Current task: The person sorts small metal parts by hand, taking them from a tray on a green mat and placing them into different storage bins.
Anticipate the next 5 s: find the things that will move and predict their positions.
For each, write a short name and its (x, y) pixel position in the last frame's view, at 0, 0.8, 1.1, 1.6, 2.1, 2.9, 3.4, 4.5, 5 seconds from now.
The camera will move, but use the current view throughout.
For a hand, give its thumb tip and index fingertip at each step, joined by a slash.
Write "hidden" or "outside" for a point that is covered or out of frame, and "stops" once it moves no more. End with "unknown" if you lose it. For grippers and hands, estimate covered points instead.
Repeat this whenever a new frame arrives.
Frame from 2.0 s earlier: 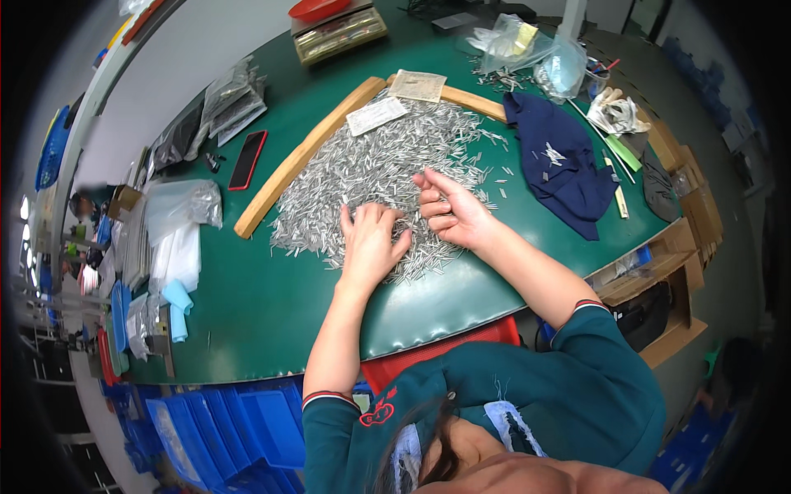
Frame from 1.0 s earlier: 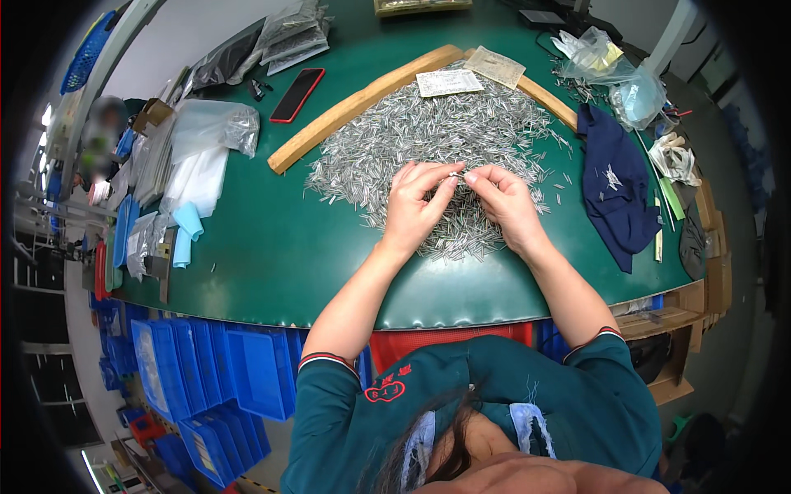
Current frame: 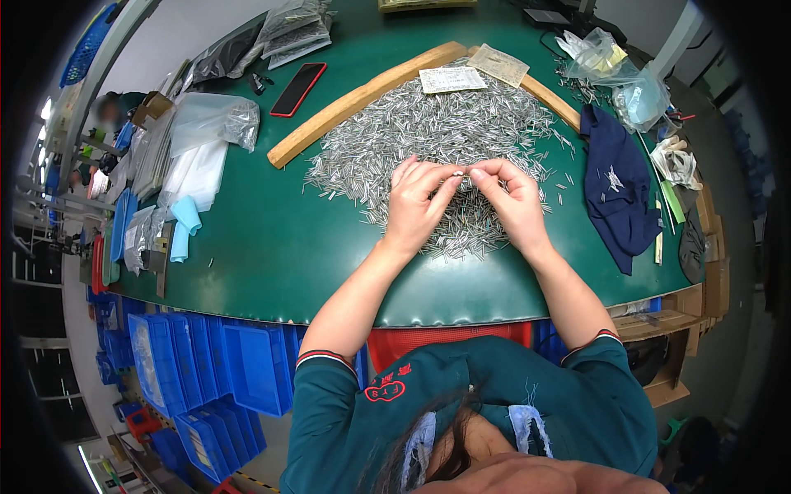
left hand: (458, 182)/(459, 173) (462, 185)/(466, 171) (459, 183)/(453, 149) (461, 184)/(456, 149) (464, 193)/(457, 155) (454, 182)/(457, 165) (461, 183)/(459, 151) (462, 213)/(447, 187) (459, 189)/(459, 179)
right hand: (474, 174)/(469, 167) (507, 152)/(499, 160) (492, 166)/(481, 175) (483, 170)/(472, 176) (502, 152)/(496, 165) (488, 161)/(478, 170) (477, 171)/(464, 175) (518, 145)/(511, 151) (504, 151)/(493, 160)

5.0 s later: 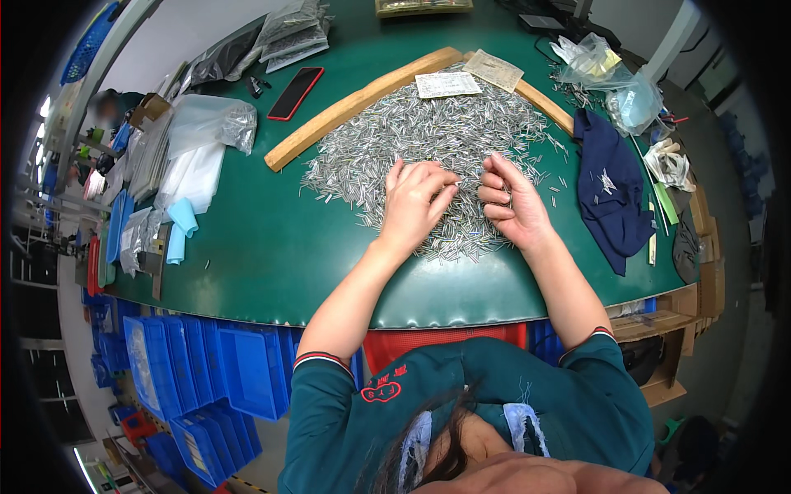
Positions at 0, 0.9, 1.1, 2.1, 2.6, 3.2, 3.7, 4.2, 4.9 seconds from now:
handful of small metal pins: (508, 195) hidden hidden hidden hidden (491, 207) stops
left hand: (454, 192)/(454, 183) (452, 187)/(454, 178) (453, 185)/(457, 174) (447, 181)/(456, 177) (447, 183)/(458, 173) (459, 188)/(462, 169) (457, 188)/(468, 177) (441, 175)/(454, 168) (435, 173)/(446, 163)
right hand: (499, 154)/(488, 163) (460, 181)/(455, 180) (466, 179)/(460, 183) (467, 186)/(459, 185) (468, 186)/(458, 186) (473, 174)/(467, 183) (484, 164)/(476, 187) (478, 170)/(468, 189) (473, 174)/(465, 188)

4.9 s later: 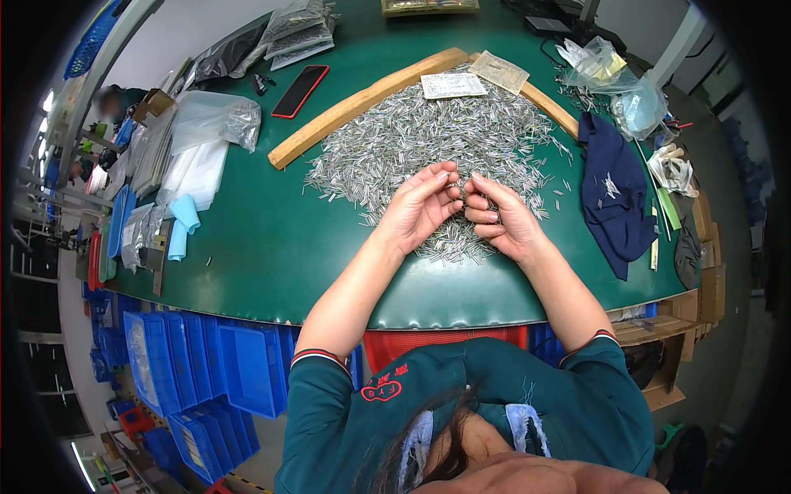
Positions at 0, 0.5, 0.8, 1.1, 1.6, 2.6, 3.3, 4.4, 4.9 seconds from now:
red plastic basket: (441, 342) (441, 342) (441, 342) (441, 342) (441, 342) (445, 323) (440, 355) (444, 347) (444, 347)
handful of small metal pins: (494, 209) (515, 194) (529, 183) (540, 175) (526, 162) (449, 350) (449, 350) hidden hidden
left hand: (440, 173)/(451, 164) (453, 184)/(458, 163) (447, 184)/(447, 151) (441, 178)/(443, 152) (392, 200)/(390, 185) (383, 327)/(355, 304) (374, 362)/(353, 333) (443, 199)/(441, 190) (454, 202)/(459, 188)
right hand: (478, 176)/(470, 189) (464, 183)/(465, 194) (581, 143)/(564, 138) (568, 142)/(548, 136) (539, 136)/(536, 129) (435, 351)/(418, 341) (453, 326)/(442, 325) (479, 199)/(483, 191) (468, 197)/(460, 201)

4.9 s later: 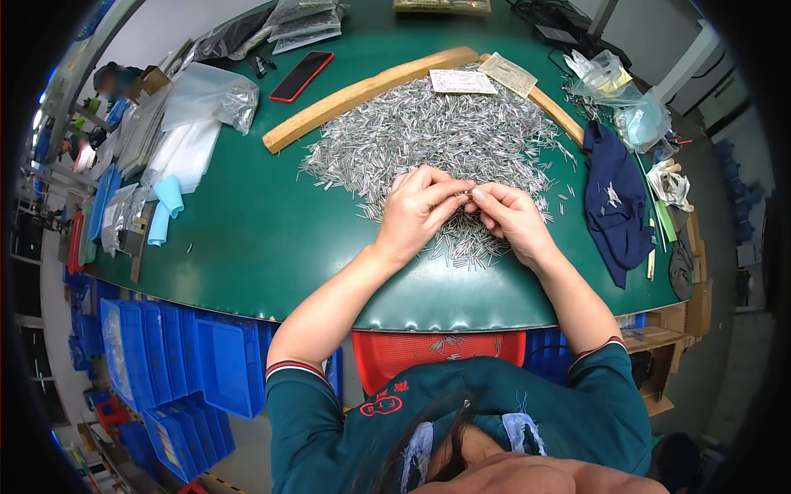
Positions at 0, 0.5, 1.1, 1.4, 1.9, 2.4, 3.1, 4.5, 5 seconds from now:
small metal pin: (468, 194) (470, 196) (464, 195) (463, 197) (460, 203) (502, 167) (503, 167) hidden hidden
right hand: (475, 195)/(464, 198) (475, 198)/(467, 200) (477, 201)/(474, 191) (472, 208)/(472, 194) (466, 210)/(471, 199) (508, 166)/(499, 172) (511, 168)/(501, 168) (478, 195)/(469, 195) (479, 194)/(469, 195)

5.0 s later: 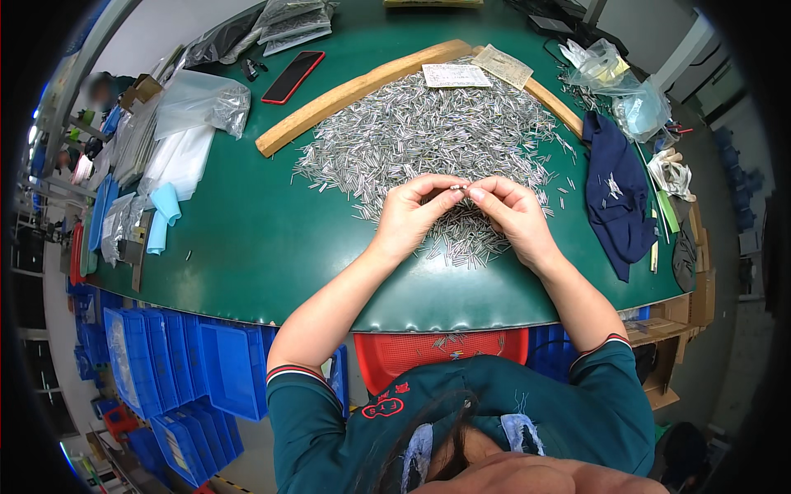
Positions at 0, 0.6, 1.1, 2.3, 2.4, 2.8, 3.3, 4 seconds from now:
small metal pin: (461, 188) (466, 192) (486, 186) (497, 176) hidden hidden hidden hidden
right hand: (476, 191)/(466, 191) (472, 200)/(472, 193) (499, 176)/(488, 178) (504, 164)/(495, 172) (500, 169)/(493, 178) (476, 190)/(471, 198) (472, 197)/(465, 203) (475, 194)/(472, 202)

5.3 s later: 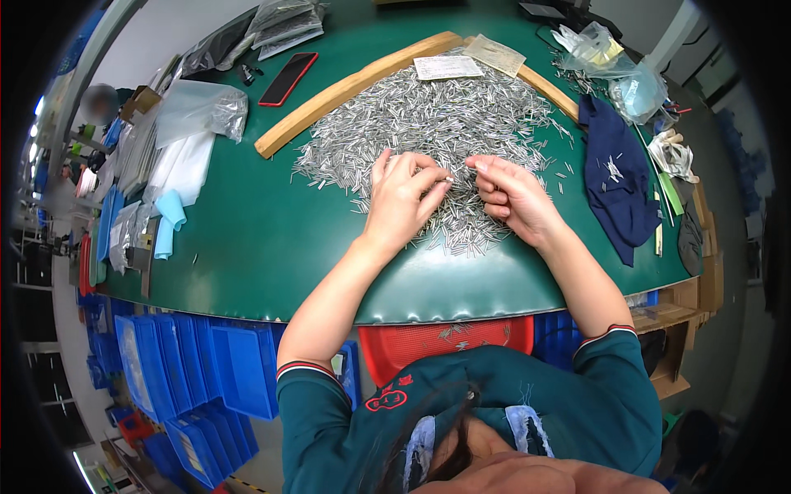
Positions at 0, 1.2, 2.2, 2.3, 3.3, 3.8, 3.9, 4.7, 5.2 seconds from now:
small metal pin: (449, 179) (464, 181) (461, 184) (462, 180) (466, 188) (465, 187) (466, 186) hidden hidden
left hand: (443, 189)/(445, 179) (457, 190)/(461, 176) (461, 193)/(467, 174) (460, 193)/(466, 171) (465, 196)/(471, 172) (463, 195)/(472, 172) (463, 194)/(471, 172) (458, 218)/(444, 182) (444, 183)/(444, 173)
right hand: (480, 163)/(467, 166) (470, 175)/(467, 190) (466, 182)/(460, 193) (471, 178)/(466, 188) (468, 184)/(470, 194) (469, 183)/(471, 194) (471, 181)/(472, 193) (507, 144)/(484, 154) (476, 170)/(465, 178)

